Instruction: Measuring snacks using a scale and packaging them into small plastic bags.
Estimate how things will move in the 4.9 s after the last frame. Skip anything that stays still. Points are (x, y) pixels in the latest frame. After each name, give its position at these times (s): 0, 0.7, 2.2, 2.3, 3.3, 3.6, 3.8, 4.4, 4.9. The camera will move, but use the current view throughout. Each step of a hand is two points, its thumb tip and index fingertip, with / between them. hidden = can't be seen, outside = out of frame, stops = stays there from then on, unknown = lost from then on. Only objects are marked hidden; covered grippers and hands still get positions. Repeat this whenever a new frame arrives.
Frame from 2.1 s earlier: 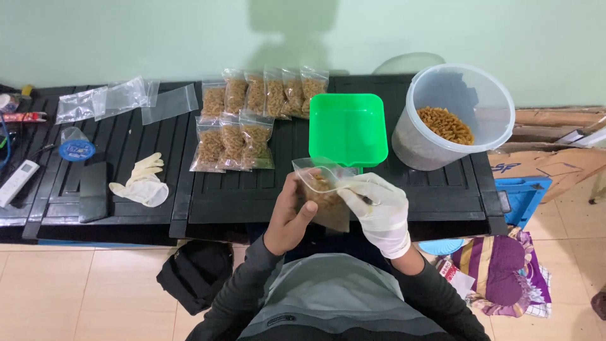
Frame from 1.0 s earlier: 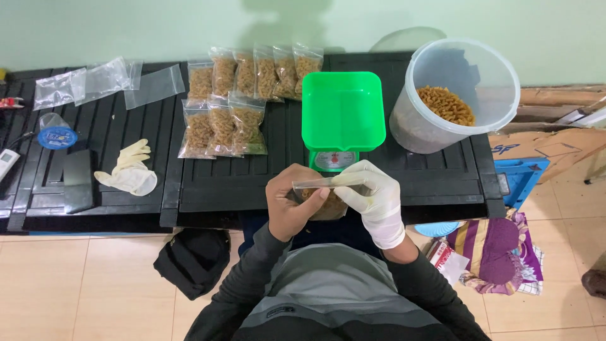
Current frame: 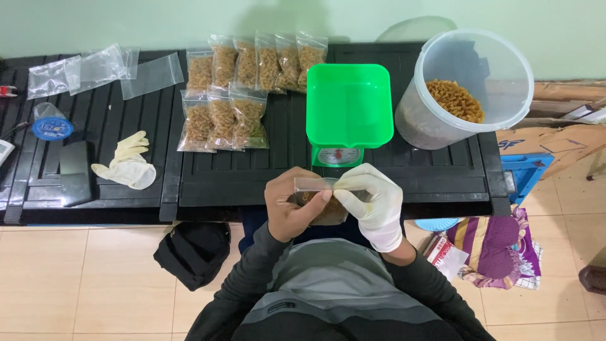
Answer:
filled zip bag of snacks: (322, 202) (328, 214) (330, 214) (332, 212) (328, 215) (324, 216) (325, 206) (249, 112) (269, 119)
left hand: (329, 191)/(327, 186) (329, 194)/(328, 191) (331, 195)/(327, 195) (328, 193)/(328, 194) (305, 199)/(330, 195) (308, 195)/(324, 191) (341, 225)/(324, 177) (273, 113)/(218, 84) (280, 116)/(258, 104)
right hand: (334, 187)/(337, 185) (336, 194)/(340, 194) (336, 190)/(339, 194) (341, 189)/(343, 192) (339, 194)/(340, 196) (334, 195)/(336, 194) (341, 189)/(343, 188) (343, 223)/(339, 219) (367, 213)/(362, 207)

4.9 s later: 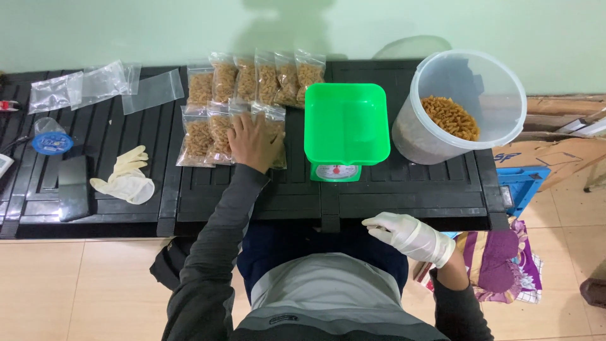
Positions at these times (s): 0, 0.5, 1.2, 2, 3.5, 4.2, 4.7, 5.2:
empty clear zip bag: (152, 92) (152, 92) (152, 92) (152, 92) (148, 106) (162, 116) (154, 120) (131, 123)
handful of brown snacks: hidden hidden hidden hidden hidden (440, 109) (447, 96) (452, 91)
left hand: (281, 132)/(259, 120) (279, 138)/(261, 119) (328, 196)/(295, 125) (148, 109)/(149, 80) (158, 116)/(116, 104) (177, 118)/(134, 114) (178, 119)/(129, 118) (149, 119)/(118, 123)
right hand: (367, 230)/(362, 223) (368, 227)/(366, 223) (430, 114)/(445, 104) (388, 117)/(396, 105) (448, 130)/(444, 128) (439, 129)/(428, 120) (433, 107)/(436, 94) (441, 100)/(440, 100)

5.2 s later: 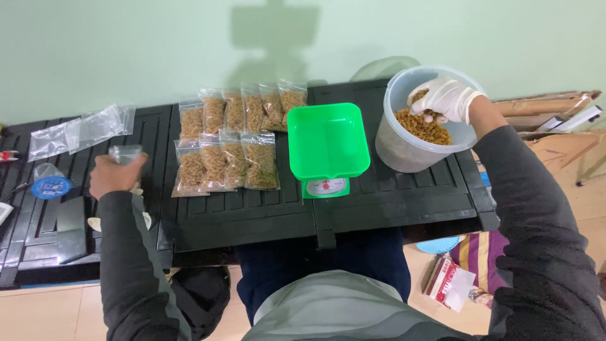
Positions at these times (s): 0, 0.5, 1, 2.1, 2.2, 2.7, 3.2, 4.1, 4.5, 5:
empty clear zip bag: (126, 159) (221, 191) (254, 191) (271, 208) (273, 209) stops
handful of brown snacks: (423, 102) (423, 100) (427, 97) (312, 133) (312, 136) (325, 154) stops
left hand: (144, 155)/(114, 162) (211, 177)/(220, 153) (271, 182)/(262, 160) (250, 184)/(274, 170) (253, 185)/(276, 171) (258, 187)/(278, 171) (259, 185)/(279, 172) (258, 189)/(278, 173) (262, 189)/(278, 172) (269, 188)/(282, 172)
right hand: (413, 112)/(412, 111) (409, 112)/(407, 100) (410, 104)/(409, 95) (310, 148)/(314, 144) (307, 148)/(313, 140) (310, 131)/(310, 127) (403, 118)/(406, 108) (418, 159)/(411, 133) (414, 130)/(412, 117) (406, 90)/(411, 93)

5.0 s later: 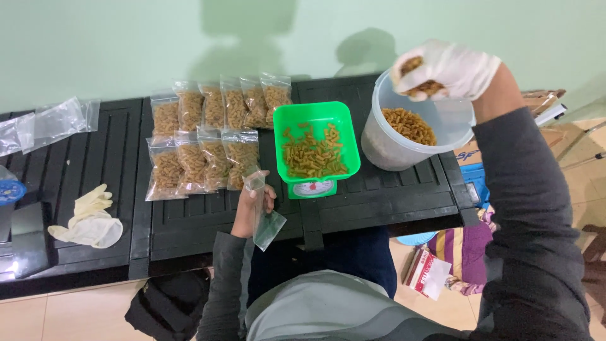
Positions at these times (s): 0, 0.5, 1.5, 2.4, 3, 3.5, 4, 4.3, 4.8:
right hand: (397, 89)/(402, 93) (307, 138)/(309, 132) (395, 140)/(379, 139) (392, 143)/(394, 133) (402, 114)/(410, 111) (322, 124)/(333, 127) (292, 137)/(298, 136) (323, 121)/(319, 114) (341, 108)/(339, 109)

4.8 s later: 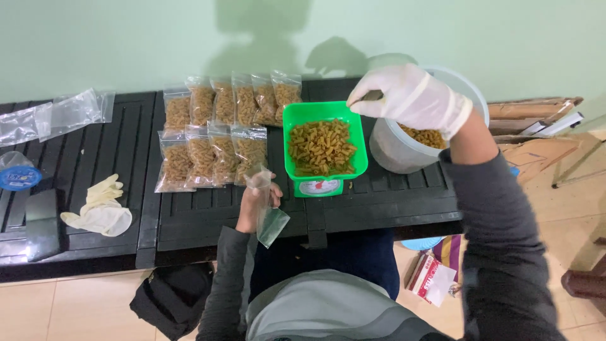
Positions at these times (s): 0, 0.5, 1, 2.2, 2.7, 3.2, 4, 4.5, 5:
empty clear zip bag: (267, 208) (276, 206) (283, 220) (291, 234) (290, 217) (230, 121) (260, 145) (265, 149) (263, 150)
left hand: (257, 188)/(274, 177) (301, 241)/(275, 171) (294, 231)/(284, 183) (300, 240)/(294, 212) (325, 239)/(300, 183) (246, 146)/(249, 111) (264, 167)/(265, 123) (272, 171)/(267, 130) (275, 174)/(266, 131)
right hand: (353, 105)/(351, 107) (299, 200)/(301, 197) (291, 220)/(304, 217) (298, 224)/(307, 230) (288, 208)/(299, 211) (333, 125)/(327, 124) (319, 152)/(315, 141) (316, 135)/(317, 128) (289, 122)/(284, 117)

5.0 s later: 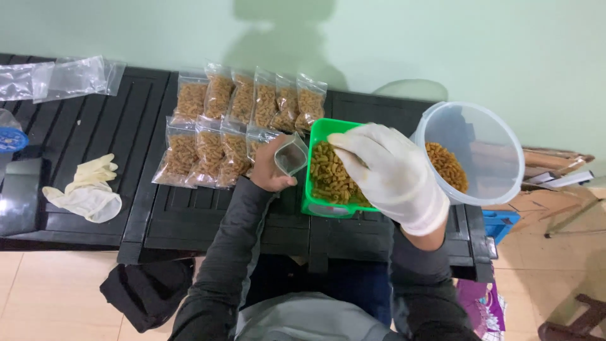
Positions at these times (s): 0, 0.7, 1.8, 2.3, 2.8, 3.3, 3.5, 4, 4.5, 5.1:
right hand: (334, 147)/(329, 140) (341, 142)/(339, 142) (355, 147)/(352, 129) (298, 153)/(299, 142) (349, 169)/(353, 157) (351, 158)/(356, 155) (334, 150)/(337, 149) (332, 147)/(329, 142) (334, 174)/(339, 160) (339, 156)/(343, 154)

